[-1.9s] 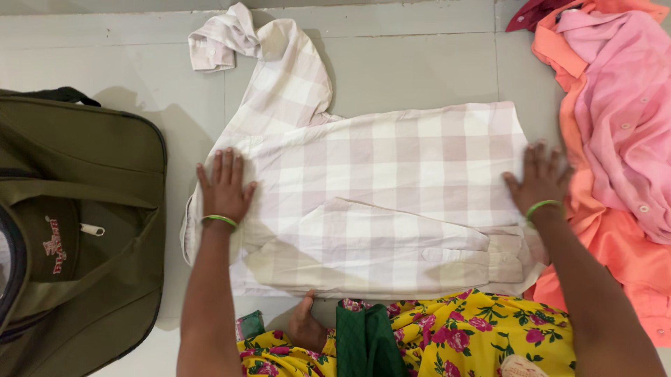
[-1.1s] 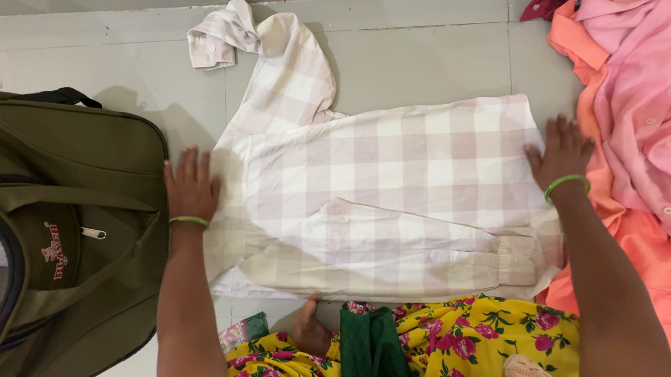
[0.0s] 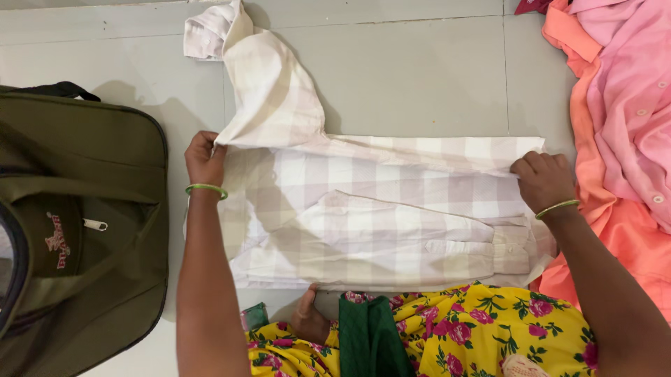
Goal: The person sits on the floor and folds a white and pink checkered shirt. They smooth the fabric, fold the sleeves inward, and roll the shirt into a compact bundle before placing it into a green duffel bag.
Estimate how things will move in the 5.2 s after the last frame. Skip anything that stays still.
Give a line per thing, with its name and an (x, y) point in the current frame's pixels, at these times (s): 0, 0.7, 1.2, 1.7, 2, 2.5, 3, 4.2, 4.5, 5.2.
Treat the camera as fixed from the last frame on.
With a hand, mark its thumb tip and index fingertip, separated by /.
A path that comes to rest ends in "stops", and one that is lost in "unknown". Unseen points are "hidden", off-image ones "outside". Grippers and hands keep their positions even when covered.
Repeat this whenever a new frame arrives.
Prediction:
white and pink checkered shirt: (375, 207) (378, 214) (373, 213) (369, 219) (369, 218) (371, 214) stops
left hand: (224, 143)/(223, 140) (266, 139)/(249, 132) (228, 174)/(222, 165) (249, 148)/(217, 133) (246, 160)/(229, 142) (224, 167)/(207, 172) (225, 162)/(219, 170) (232, 174)/(202, 159) (225, 169)/(197, 154) (231, 163)/(208, 149)
right hand: (523, 174)/(515, 171) (518, 198)/(512, 190) (518, 213)/(512, 206) (525, 205)/(521, 200) (525, 221)/(513, 216) (536, 176)/(544, 177) (556, 165)/(561, 170) (524, 191)/(524, 186) (563, 145)/(570, 137) (539, 189)/(563, 171)

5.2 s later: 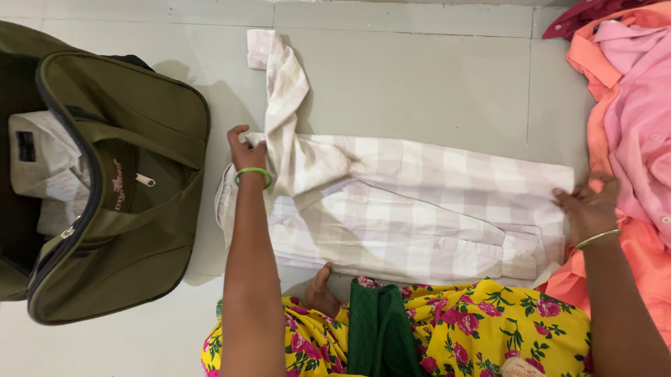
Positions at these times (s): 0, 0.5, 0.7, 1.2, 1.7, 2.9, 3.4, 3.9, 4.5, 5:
white and pink checkered shirt: (393, 205) (393, 206) (393, 207) (395, 201) (399, 190) (398, 202) (396, 203) (389, 205) (392, 204) (389, 209)
left hand: (266, 145)/(247, 130) (270, 151)/(266, 144) (339, 172)/(340, 159) (335, 151)/(345, 142) (441, 209)/(451, 197) (383, 176)/(386, 165) (331, 180)/(335, 171) (263, 153)/(241, 151) (254, 143)/(248, 143) (254, 142)/(245, 141)
right hand: (555, 196)/(579, 180) (534, 201)/(542, 196) (510, 220)/(515, 205) (564, 170)/(554, 160) (577, 118)/(569, 112) (538, 218)/(535, 212) (541, 219)/(536, 211) (479, 187)/(478, 168) (462, 200)/(473, 165) (515, 202)/(531, 171)

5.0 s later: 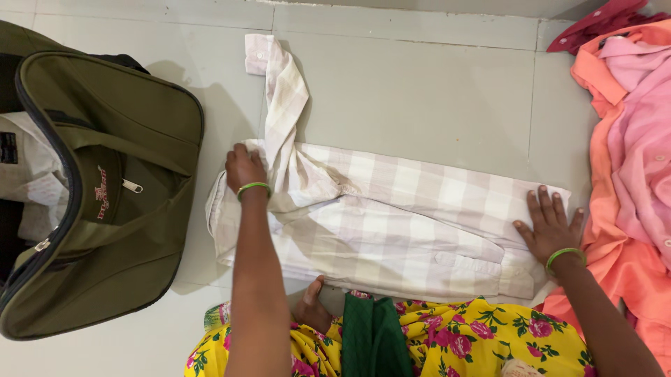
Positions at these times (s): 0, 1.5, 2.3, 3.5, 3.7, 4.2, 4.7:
white and pink checkered shirt: (388, 224) (401, 221) (402, 219) (397, 256) (392, 254) (395, 231) (399, 221)
left hand: (252, 151)/(243, 150) (302, 207)/(295, 202) (336, 228)/(338, 214) (355, 330)/(374, 298) (332, 239)/(332, 221) (344, 184)/(341, 163) (366, 184)/(361, 156)
right hand: (516, 222)/(533, 191) (440, 240)/(441, 211) (415, 268)/(415, 248) (380, 352)/(382, 333) outside/(364, 371) outside outside/(363, 361)

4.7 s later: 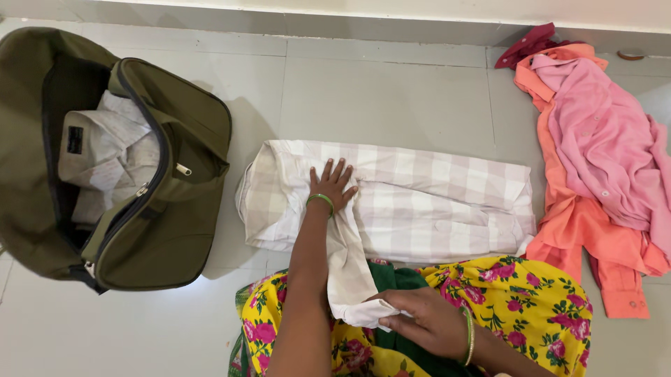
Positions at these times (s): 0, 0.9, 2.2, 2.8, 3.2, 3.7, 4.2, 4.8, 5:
white and pink checkered shirt: (388, 202) (380, 202) (385, 205) (383, 209) (383, 209) (383, 209) (383, 209) (388, 192) (387, 181)
left hand: (356, 187)/(349, 165) (261, 176)/(268, 155) (360, 177)/(358, 168) (309, 181)/(304, 161) (370, 182)/(363, 156) (312, 170)/(305, 149) (331, 191)/(314, 166) (346, 185)/(335, 157) (351, 160)/(344, 132)
right hand: (387, 321)/(374, 304) (503, 188)/(501, 178) (433, 196)/(442, 171) (427, 201)/(438, 174) (401, 197)/(408, 169) (428, 194)/(434, 166) (406, 209)/(409, 176) (448, 218)/(441, 189) (443, 214)/(442, 185)

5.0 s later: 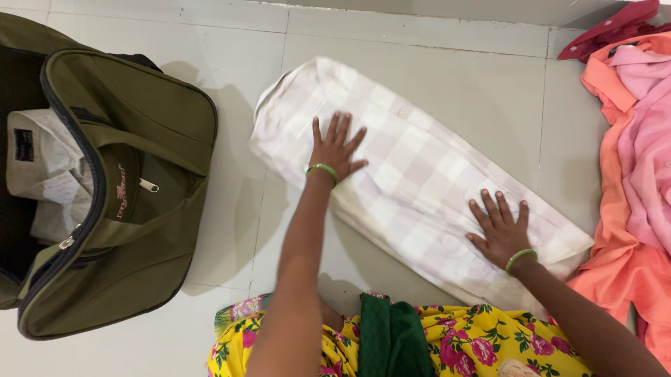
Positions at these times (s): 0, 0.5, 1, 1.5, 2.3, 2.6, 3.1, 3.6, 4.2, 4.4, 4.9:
white and pink checkered shirt: (407, 188) (388, 172) (387, 170) (391, 155) (391, 163) (388, 166) (382, 194) (376, 217) (364, 197) (365, 184) (360, 163)
left hand: (366, 161)/(361, 125) (390, 211)/(370, 180) (422, 271)/(402, 229) (412, 255)/(387, 247) (423, 263)/(420, 258) (402, 247)/(394, 245) (371, 253)/(341, 233) (355, 275)/(356, 259) (348, 258)/(341, 255) (348, 258)/(344, 257) (321, 219)/(322, 214)
right hand: (468, 235)/(472, 202) (424, 234)/(441, 202) (458, 258)/(467, 216) (491, 218)/(517, 193) (484, 241)/(507, 213) (484, 239)/(509, 213) (468, 268)/(467, 250) (461, 279)/(450, 270) (445, 277)/(441, 264) (445, 275)/(443, 263) (447, 200)/(445, 192)

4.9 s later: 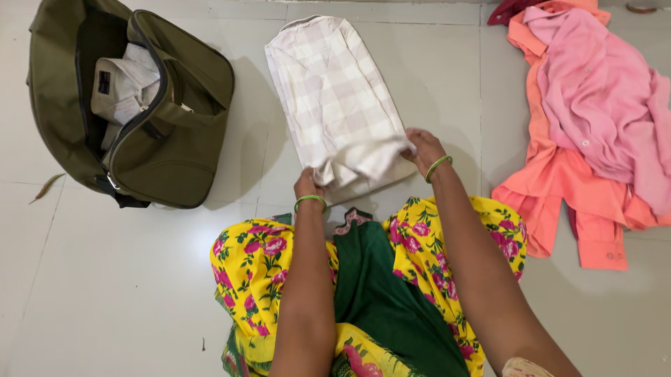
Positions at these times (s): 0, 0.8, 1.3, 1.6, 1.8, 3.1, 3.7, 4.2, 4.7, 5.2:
white and pink checkered shirt: (340, 113) (336, 111) (333, 112) (331, 111) (331, 112) (356, 121) (356, 126) (361, 123) (366, 126) (364, 128)
left hand: (311, 168)/(313, 167) (356, 189)/(353, 177) (363, 180)/(355, 156) (367, 174)/(356, 149) (367, 178)/(358, 154) (370, 189)/(366, 165) (365, 192)/(356, 168) (351, 202)/(335, 174) (355, 222)/(340, 192) (352, 225)/(342, 194)
right hand: (410, 137)/(409, 134) (396, 168)/(396, 154) (402, 167)/(398, 154) (376, 165)/(374, 144) (371, 173)/(375, 148) (382, 185)/(407, 162) (375, 194)/(397, 160) (396, 209)/(405, 173) (411, 216)/(400, 181) (412, 212)/(409, 183)

